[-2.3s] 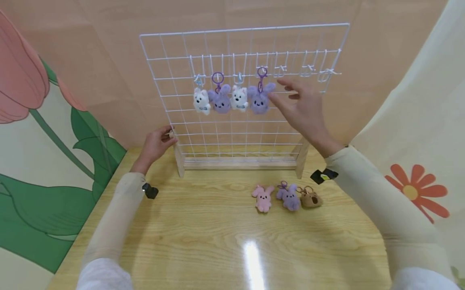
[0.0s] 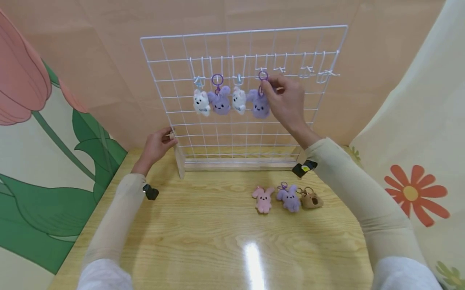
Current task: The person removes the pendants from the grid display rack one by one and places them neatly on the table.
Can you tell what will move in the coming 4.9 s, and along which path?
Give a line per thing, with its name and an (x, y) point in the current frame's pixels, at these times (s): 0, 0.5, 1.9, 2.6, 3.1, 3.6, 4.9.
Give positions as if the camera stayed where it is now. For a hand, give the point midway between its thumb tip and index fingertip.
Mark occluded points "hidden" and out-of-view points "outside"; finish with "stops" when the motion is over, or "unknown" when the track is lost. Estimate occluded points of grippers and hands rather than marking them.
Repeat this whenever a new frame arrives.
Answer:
purple plush bunny keychain: (261, 104) (262, 110) (254, 153) (248, 175) (245, 190) (242, 202) (245, 202)
right hand: (271, 82) (272, 88) (263, 136) (257, 163) (253, 178) (250, 193) (251, 188)

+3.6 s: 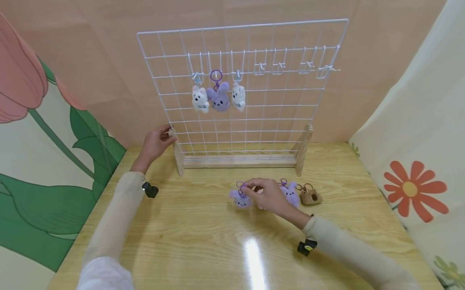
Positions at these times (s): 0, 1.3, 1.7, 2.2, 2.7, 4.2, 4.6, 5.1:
right hand: (250, 190) (251, 185) (251, 185) (251, 187) (254, 184) (258, 98) (251, 85) (244, 83)

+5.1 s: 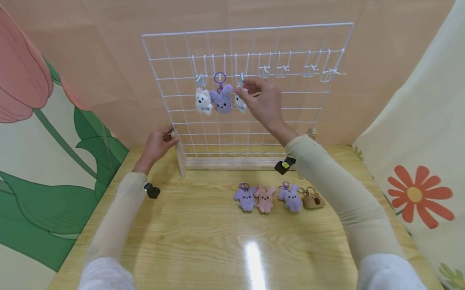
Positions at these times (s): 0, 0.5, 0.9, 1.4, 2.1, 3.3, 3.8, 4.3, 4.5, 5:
white plush dog keychain: (240, 101) (240, 100) (240, 99) (241, 101) (242, 112) (233, 156) (229, 174) (227, 190) (227, 193) (226, 204)
right hand: (248, 86) (247, 84) (249, 83) (253, 85) (252, 98) (241, 144) (237, 165) (234, 180) (234, 184) (233, 195)

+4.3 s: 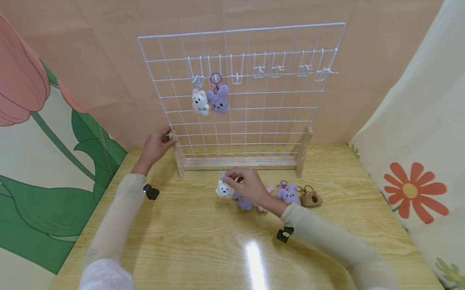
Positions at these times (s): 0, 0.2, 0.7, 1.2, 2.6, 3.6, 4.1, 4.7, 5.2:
white plush dog keychain: (225, 189) (224, 193) (224, 203) (225, 203) (226, 196) stops
right hand: (232, 179) (232, 184) (231, 194) (232, 193) (235, 184) (240, 133) (238, 100) (231, 87) (226, 83)

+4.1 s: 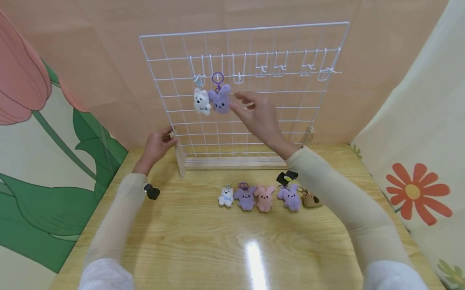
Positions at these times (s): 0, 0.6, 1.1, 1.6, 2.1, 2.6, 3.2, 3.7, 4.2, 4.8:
purple plush bunny keychain: (221, 100) (221, 100) (220, 101) (218, 102) (219, 102) (220, 104) (220, 110) (220, 119) (219, 134) (215, 152)
right hand: (240, 100) (232, 86) (228, 83) (228, 81) (228, 81) (230, 84) (231, 88) (230, 99) (228, 117) (224, 139)

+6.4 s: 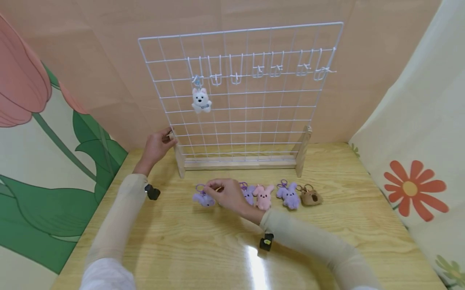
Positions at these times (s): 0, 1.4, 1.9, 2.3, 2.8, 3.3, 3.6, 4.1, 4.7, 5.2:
right hand: (212, 191) (217, 183) (219, 182) (219, 180) (220, 182) (221, 178) (221, 167) (219, 144) (215, 102) (209, 89)

